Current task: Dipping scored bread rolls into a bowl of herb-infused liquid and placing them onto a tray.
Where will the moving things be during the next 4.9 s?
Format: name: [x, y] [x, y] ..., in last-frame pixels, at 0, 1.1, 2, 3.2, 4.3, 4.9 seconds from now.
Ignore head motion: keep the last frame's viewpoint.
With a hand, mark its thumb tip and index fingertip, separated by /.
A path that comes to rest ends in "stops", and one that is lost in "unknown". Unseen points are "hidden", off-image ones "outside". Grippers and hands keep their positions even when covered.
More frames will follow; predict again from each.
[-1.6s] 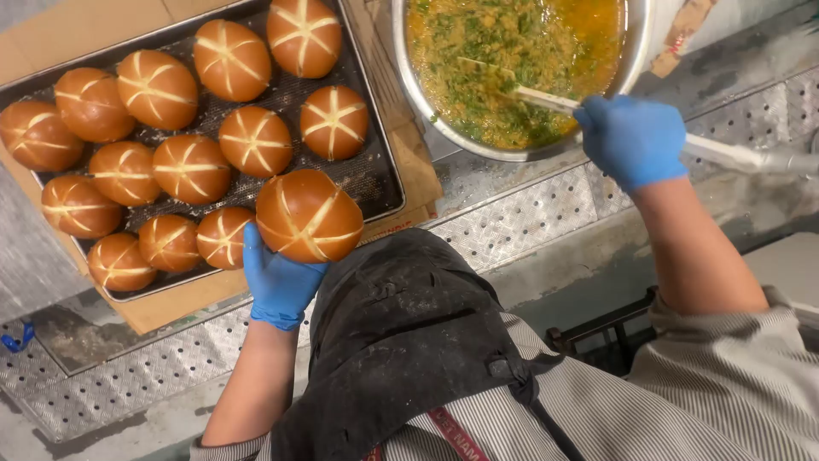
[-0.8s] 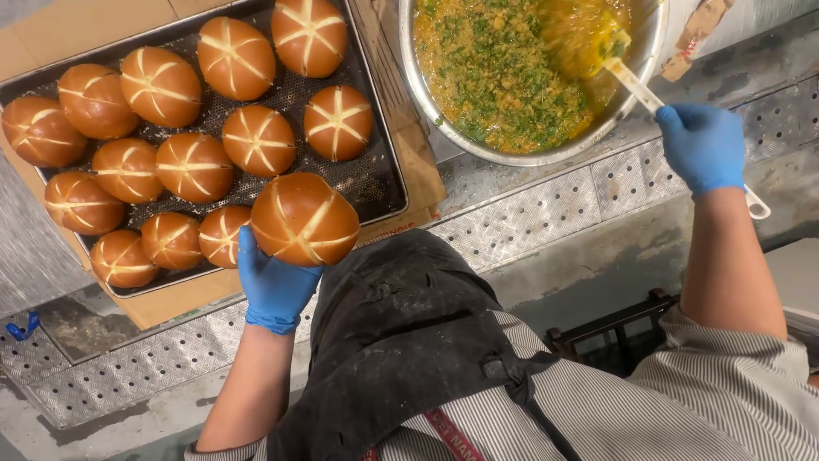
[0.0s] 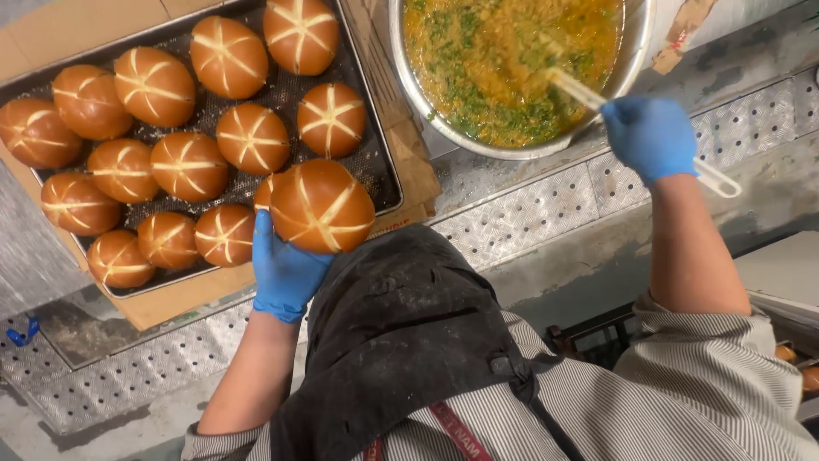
white long-handled spatula: [621, 115] [699, 103] [676, 143] stops
scored bread roll: [321, 207] [334, 205] [592, 102] [531, 51] [452, 112] [363, 182]
left hand: [261, 209]/[299, 178] [276, 205]/[316, 177] [388, 206]/[418, 213] [281, 231]/[308, 224] [277, 230]/[285, 221] [298, 212]/[292, 202]
right hand: [604, 108]/[612, 113] [691, 98]/[691, 112] [654, 89]/[613, 29] [523, 77]/outside [505, 93]/[459, 69] [397, 172]/[394, 154]

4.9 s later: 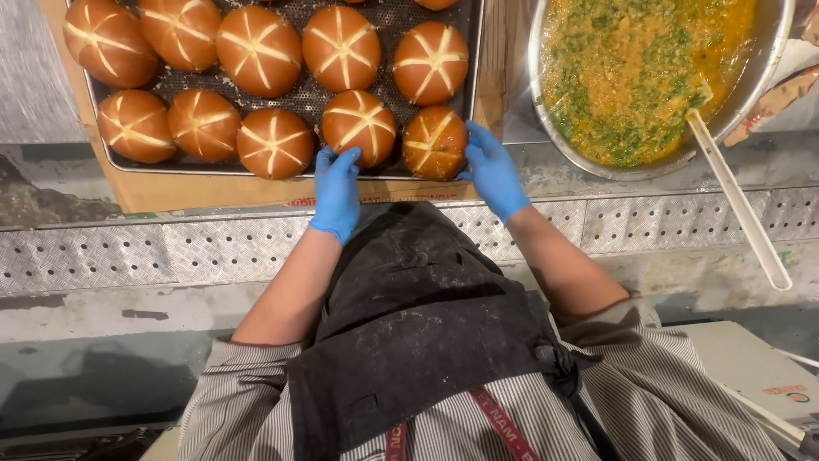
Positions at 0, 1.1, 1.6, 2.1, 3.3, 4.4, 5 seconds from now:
scored bread roll: [434, 142] [444, 157] stops
scored bread roll: [358, 128] [695, 66] [643, 35] [633, 35] [749, 54] [366, 166] [378, 158]
scored bread roll: [430, 63] [430, 63] [430, 63] [430, 63] [430, 63] [430, 63] [441, 77]
left hand: [354, 150]/[344, 137] [440, 178]/[430, 127] [355, 167]/[346, 136] [330, 158]/[324, 132] [380, 146]/[376, 118] [329, 167]/[349, 151] [336, 153]/[353, 144]
right hand: [469, 144]/[464, 126] [752, 77]/[726, 37] [618, 75]/outside [606, 57]/[646, 5] outside/[779, 3] [481, 22]/[475, 13] [450, 43]/[444, 45]

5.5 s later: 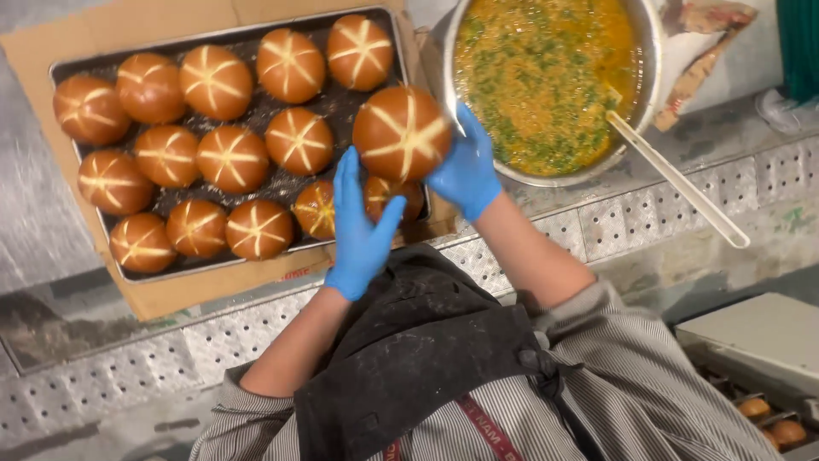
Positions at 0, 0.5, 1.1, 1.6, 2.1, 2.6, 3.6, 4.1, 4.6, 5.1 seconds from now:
scored bread roll: [402, 133] [600, 114] [541, 103] [558, 64] [557, 67] [633, 40] [363, 132] [367, 126] stops
scored bread roll: [258, 230] [258, 230] [258, 230] [258, 230] [258, 230] [258, 230] [258, 230] [255, 225] [467, 181] [524, 57]
left hand: [395, 200]/[352, 154] [408, 207]/[387, 164] [357, 207]/[340, 178] [345, 213]/[330, 186] [339, 214]/[324, 189] [308, 227]/[292, 203] [260, 237]/[261, 235] [246, 245]/[228, 229] [405, 196]/[375, 144] [332, 217]/[318, 185]
right hand: [456, 108]/[411, 103] [654, 105]/[618, 57] [536, 136]/[519, 75] [546, 79]/[556, 21] [543, 96]/[562, 24] [639, 49]/[628, 12] [372, 94]/[362, 101] [376, 82]/[376, 79] [531, 154]/[465, 142] [517, 73]/[524, 21]

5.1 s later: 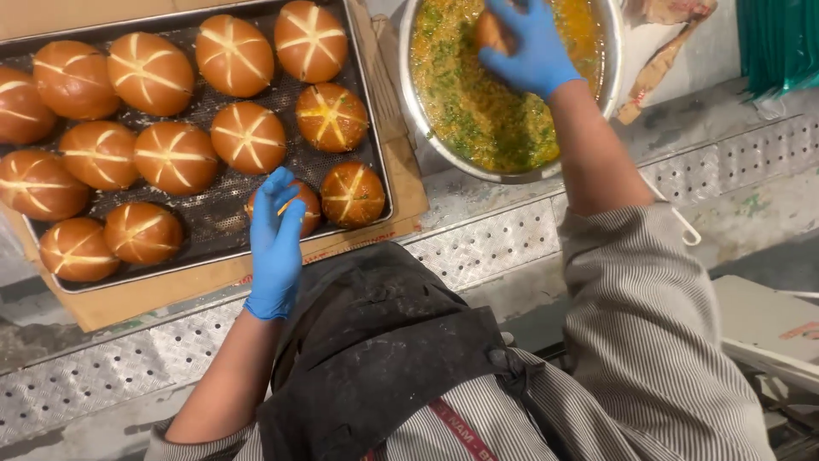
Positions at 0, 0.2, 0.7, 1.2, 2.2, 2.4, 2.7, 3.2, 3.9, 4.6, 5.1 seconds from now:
scored bread roll: [499, 38] [506, 50] [505, 55] [556, 21] [573, 36] [461, 61] [272, 181] [257, 201] [246, 194] stops
scored bread roll: [143, 233] [143, 233] [143, 233] [143, 233] [143, 233] [143, 233] [143, 233] [143, 233] [190, 233] [175, 226] [526, 85]
scored bread roll: [78, 250] [78, 250] [78, 250] [78, 250] [78, 250] [78, 250] [78, 250] [78, 250] [110, 238] [88, 251] [188, 220]
left hand: [299, 207]/[284, 173] [293, 210]/[279, 176] [278, 212]/[267, 183] [247, 214]/[243, 190] [144, 262]/[154, 253] [165, 253]/[164, 251] [189, 243]/[193, 234] [159, 264]/[165, 251] [152, 238]/[157, 226] [109, 254]/[129, 222] [143, 245]/[175, 201]
right hand: [492, 55]/outside [504, 86]/[487, 13] [502, 86]/[490, 17] outside [609, 37]/[569, 19] [500, 40]/[457, 24] [268, 153]/[270, 160] [256, 172]/[265, 167] [182, 216]/[207, 201] [240, 158]/[195, 166] [579, 74]/[555, 31]

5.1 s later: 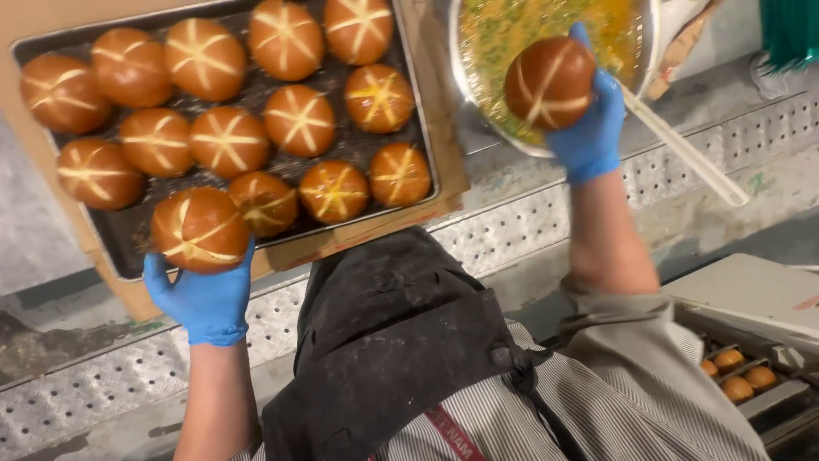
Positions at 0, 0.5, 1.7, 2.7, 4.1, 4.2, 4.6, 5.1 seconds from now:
scored bread roll: [550, 83] [526, 56] [594, 16] [582, 12] [467, 40] [374, 74] hidden hidden
scored bread roll: [201, 229] [287, 197] [327, 194] [259, 240] [150, 278] [126, 298] [37, 356] [25, 347]
left hand: [150, 255]/[181, 208] [207, 236]/[228, 186] [247, 229]/[270, 185] [204, 274]/[235, 226] [126, 315]/[157, 258] [113, 334]/[143, 277] [87, 376]/[114, 318] [88, 359]/[115, 305]
right hand: [603, 72]/[575, 27] [525, 87]/[504, 22] outside outside [508, 8]/outside [399, 38]/[366, 41] [232, 184]/[234, 180] [217, 165]/[213, 164]

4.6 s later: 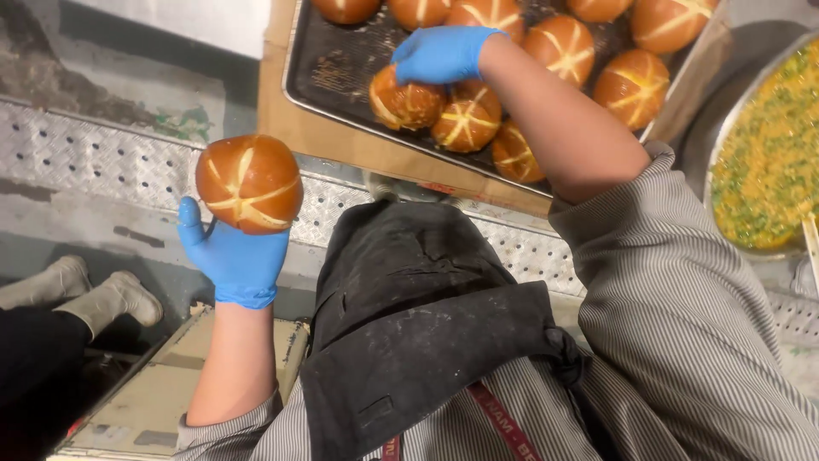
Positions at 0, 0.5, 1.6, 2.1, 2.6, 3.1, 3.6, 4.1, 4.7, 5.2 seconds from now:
scored bread roll: [248, 184] [255, 168] [816, 218] [757, 204] [744, 200] [756, 195] [782, 205] outside [522, 122] [332, 98]
left hand: [187, 200]/[229, 150] [190, 181]/[234, 135] [517, 197]/[532, 153] [555, 207]/[569, 166] [565, 214]/[577, 174] [562, 216]/[576, 180] [560, 214]/[570, 179] [555, 217]/[565, 182] [497, 201]/[483, 142] [293, 116]/[298, 78]
right hand: [401, 79]/[395, 73] [392, 47]/[382, 40] outside [721, 227]/[764, 188] [716, 226]/[742, 178] [726, 216]/[764, 172] [782, 217]/[813, 175] outside [581, 135]/[551, 76] [418, 127]/[399, 79]

